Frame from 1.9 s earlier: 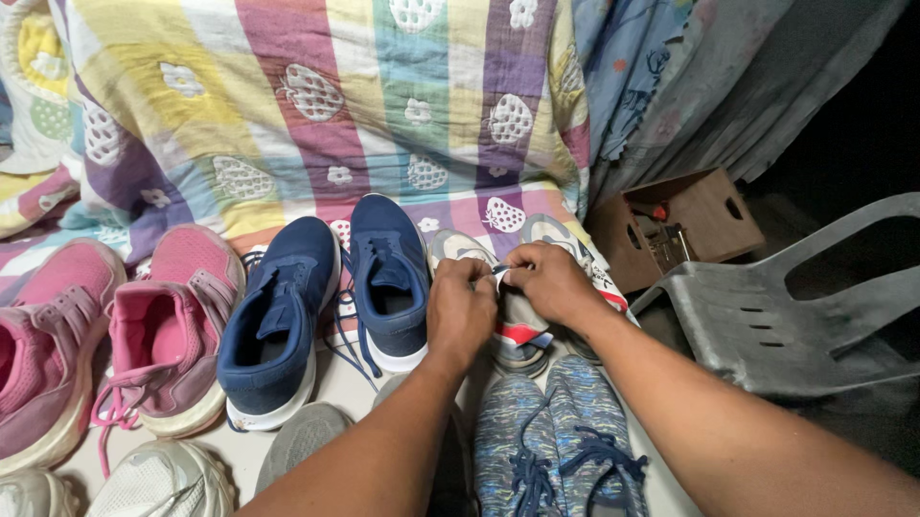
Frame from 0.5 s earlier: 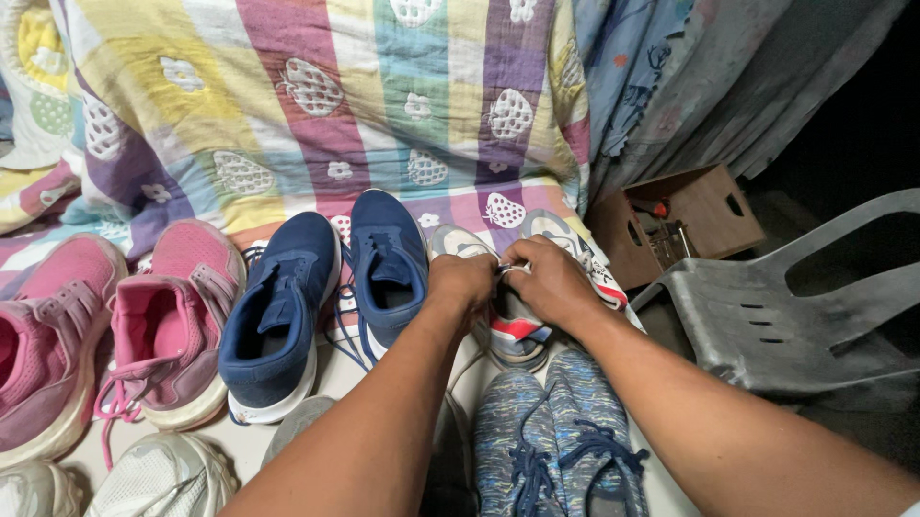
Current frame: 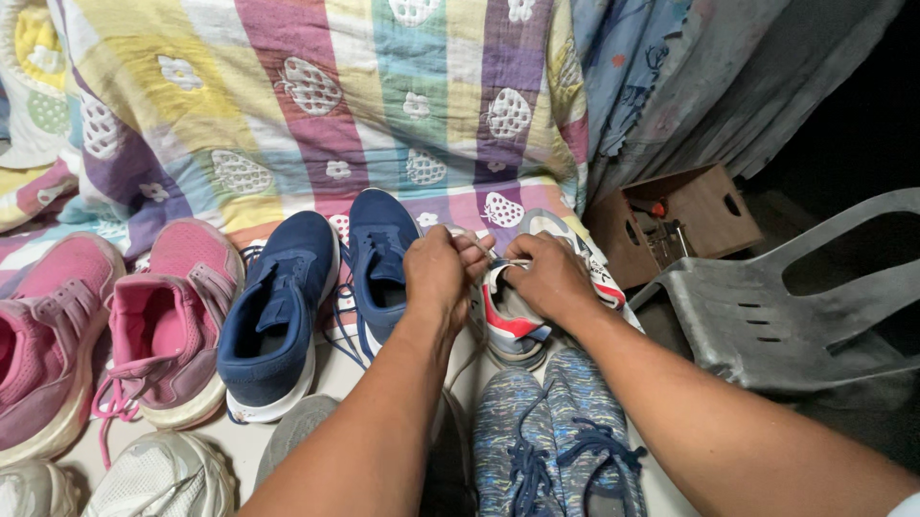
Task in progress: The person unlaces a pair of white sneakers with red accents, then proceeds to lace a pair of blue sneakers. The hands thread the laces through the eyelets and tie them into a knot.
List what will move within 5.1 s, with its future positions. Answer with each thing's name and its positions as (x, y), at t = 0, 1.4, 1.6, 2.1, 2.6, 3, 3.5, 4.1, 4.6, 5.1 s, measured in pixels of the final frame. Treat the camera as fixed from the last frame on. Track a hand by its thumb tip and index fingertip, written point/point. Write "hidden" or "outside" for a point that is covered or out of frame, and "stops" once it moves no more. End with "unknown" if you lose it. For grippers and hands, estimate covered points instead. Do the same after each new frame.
white shoelace: (486, 256) (512, 245) (531, 215) (500, 238) (502, 268) (503, 265) (499, 265) (501, 264) (508, 264) (508, 269)
left hand: (444, 231)/(462, 235) (502, 193)/(516, 181) (521, 174)/(518, 177) (520, 146)/(511, 146) (486, 259)/(482, 259) (486, 261)/(483, 266) (487, 268)/(493, 263) (492, 268)/(492, 253) (492, 263)/(497, 264) (489, 272)/(492, 273)

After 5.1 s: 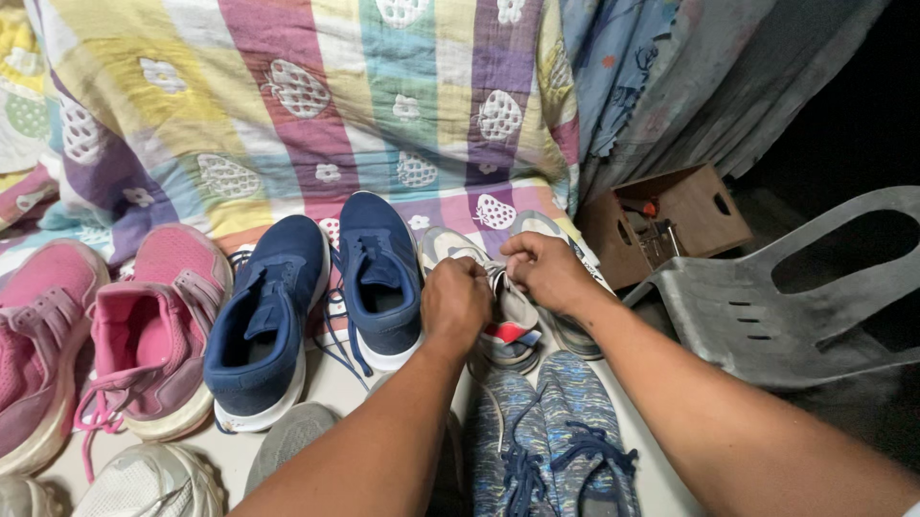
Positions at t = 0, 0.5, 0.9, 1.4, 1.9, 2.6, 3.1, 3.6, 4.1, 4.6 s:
white shoelace: (499, 273) (493, 275) (491, 276) (493, 275) (495, 276) (493, 277) (489, 276) (490, 272) (511, 259) (508, 268)
left hand: (480, 277)/(483, 278) (476, 284)/(480, 279) (476, 282)/(479, 280) (477, 283)/(479, 281) (481, 280)/(481, 280) (484, 284)/(484, 277) (482, 280)/(477, 278) (476, 276)/(477, 271) (486, 286)/(484, 275) (484, 296)/(470, 288)
right hand: (512, 266)/(503, 257) (506, 280)/(497, 273) (502, 278)/(499, 272) (508, 280)/(500, 273) (503, 285)/(497, 274) (504, 275)/(500, 275) (500, 275)/(501, 274) (505, 272)/(503, 273) (565, 219)/(553, 219) (524, 233)/(519, 230)

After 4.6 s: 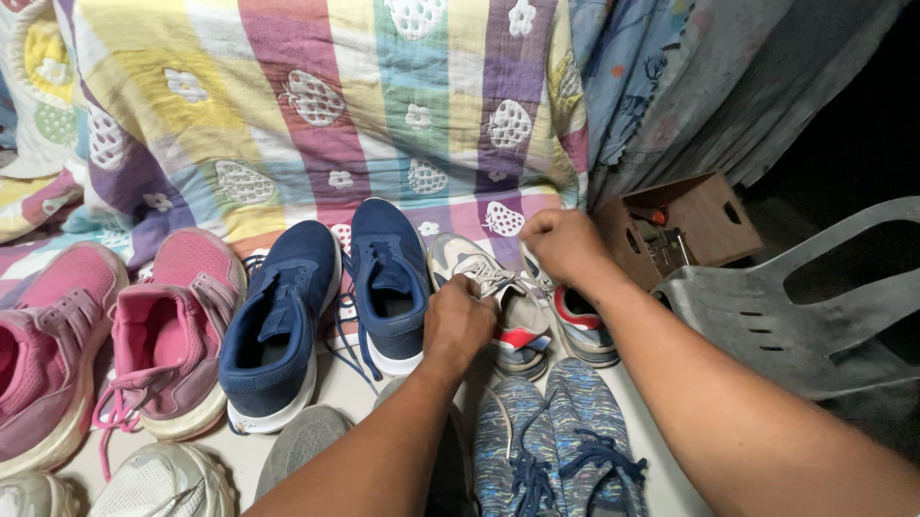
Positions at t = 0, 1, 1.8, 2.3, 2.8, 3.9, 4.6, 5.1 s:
white shoelace: (513, 273) (487, 282) (494, 271) (493, 270) (502, 266) (493, 259) (481, 266) (500, 269)
left hand: (489, 300)/(476, 292) (465, 267)/(463, 261) (483, 273)/(475, 276) (466, 249)/(466, 249) (497, 260)/(492, 250) (492, 267)/(484, 258) (458, 230)/(455, 249) (443, 261)/(435, 242)
right hand: (529, 239)/(524, 236) (501, 294)/(501, 282) (505, 261)/(541, 276) (507, 248)/(506, 247) (505, 254)/(499, 255) (501, 264)/(496, 258) (501, 279)/(520, 279) (551, 261)/(546, 239)

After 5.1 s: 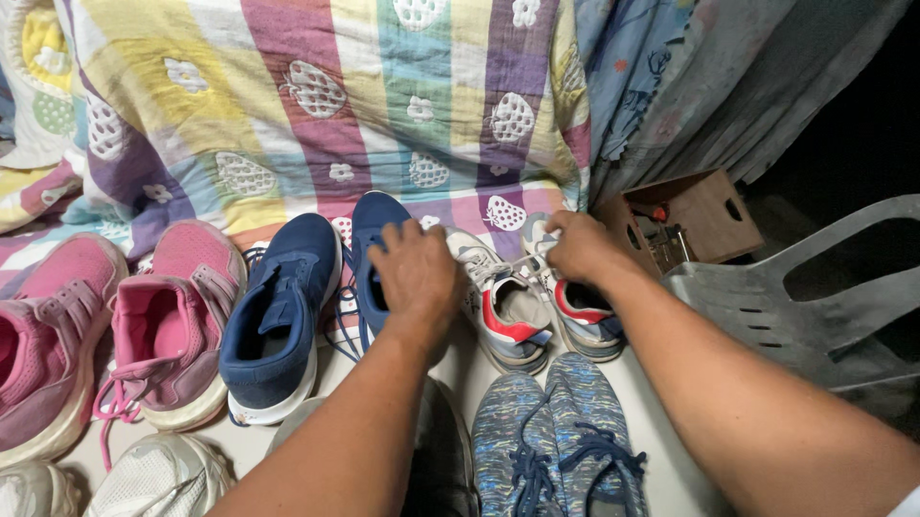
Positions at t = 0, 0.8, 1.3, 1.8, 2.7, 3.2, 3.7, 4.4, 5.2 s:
left hand: (447, 257)/(439, 238) (478, 279)/(467, 275) (486, 222)/(495, 238) (494, 258)/(479, 246) (488, 259)/(480, 243) (494, 275)/(477, 257) (485, 279)/(478, 279) (482, 289)/(481, 298) (497, 254)/(491, 277)
right hand: (554, 258)/(549, 236) (543, 276)/(554, 276) (527, 221)/(510, 232) (506, 250)/(505, 233) (513, 267)/(505, 267) (517, 263)/(511, 269) (521, 251)/(513, 250) (523, 230)/(529, 239) (516, 296)/(519, 298)

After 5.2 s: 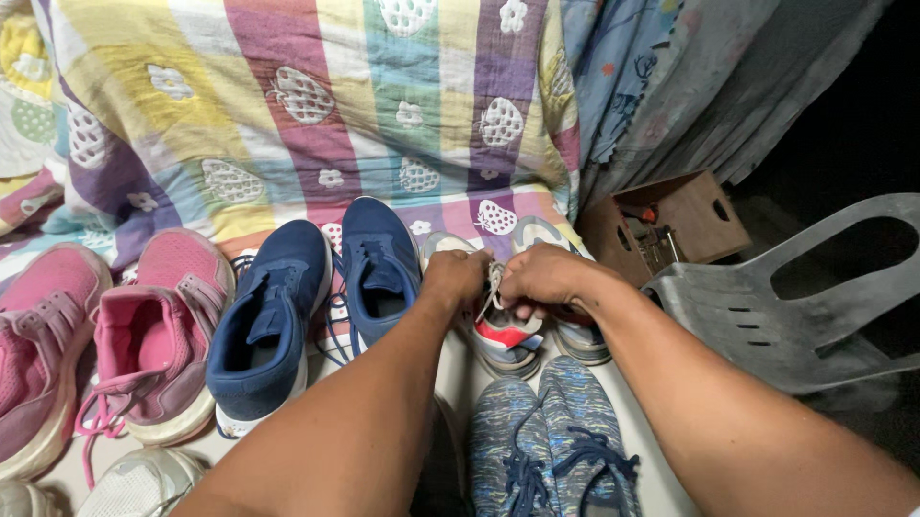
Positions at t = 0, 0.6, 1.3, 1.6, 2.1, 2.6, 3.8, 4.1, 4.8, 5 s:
white sneaker with red accents: (497, 310) (497, 310) (497, 310) (497, 310) (497, 310) (497, 310) (490, 310) (448, 332) stops
white shoelace: (493, 284) (497, 277) (500, 276) (498, 280) (493, 277) (496, 273) (471, 283) stops
navy blue sneaker: (381, 277) (381, 277) (381, 277) (381, 277) (381, 277) (381, 277) (381, 277) (381, 277) (353, 314) (348, 311)
navy blue shoelace: (345, 323) (345, 323) (345, 323) (345, 323) (345, 323) (345, 323) (345, 323) (345, 323) (298, 352) (299, 344)
left hand: (486, 256)/(480, 278) (471, 263)/(480, 277) (466, 273)/(455, 279) (470, 278)/(468, 278) (474, 273)/(471, 284) (461, 279)/(461, 273) (436, 292)/(438, 277) (332, 313)/(329, 301) (341, 378)/(333, 365) (356, 381)/(338, 369)
right hand: (506, 297)/(509, 299) (523, 266)/(509, 265) (525, 267)/(519, 273) (505, 281)/(506, 280) (501, 264)/(507, 274) (530, 257)/(527, 246) (514, 274)/(503, 242) (404, 345)/(380, 304) (370, 384)/(378, 355) (375, 384)/(380, 359)

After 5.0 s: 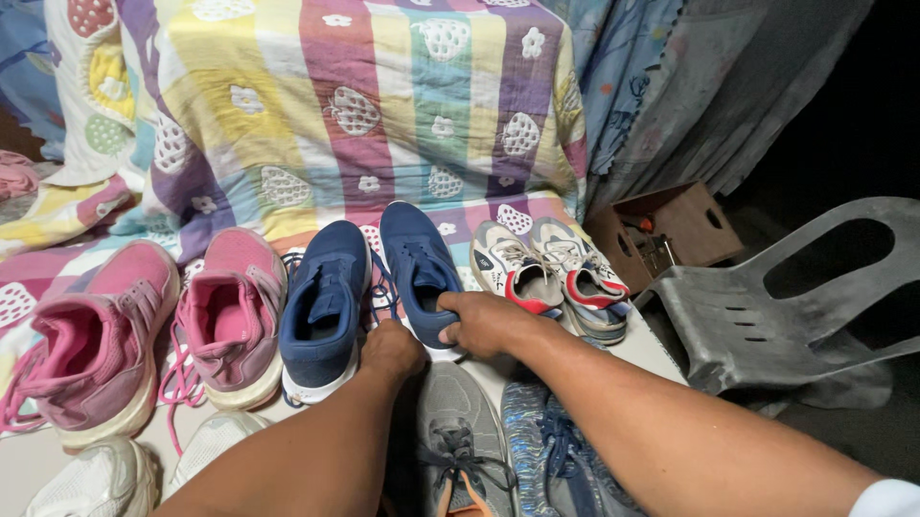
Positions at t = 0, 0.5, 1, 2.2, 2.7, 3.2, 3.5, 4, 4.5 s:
navy blue sneaker: (423, 279) (456, 286) (445, 297) (447, 287) stops
navy blue shoelace: (391, 299) (450, 280) (424, 192) (430, 291) (454, 263) (501, 310) (458, 243) (426, 197) (380, 214)
left hand: (417, 346)/(399, 337) (449, 244)/(436, 252) (386, 19)/(414, 49) (442, 247)/(444, 252) (366, 188)/(368, 201) (337, 174)/(343, 177) (439, 182)/(465, 224) (369, 120)/(370, 135) (161, 148)/(192, 172)
right hand: (442, 340)/(444, 322) (468, 314)/(468, 283) (425, 270)/(430, 285) (460, 243)/(448, 231) (504, 260)/(497, 257) (546, 226)/(537, 210) (490, 207)/(476, 188) (483, 239)/(474, 232) (548, 243)/(546, 241)

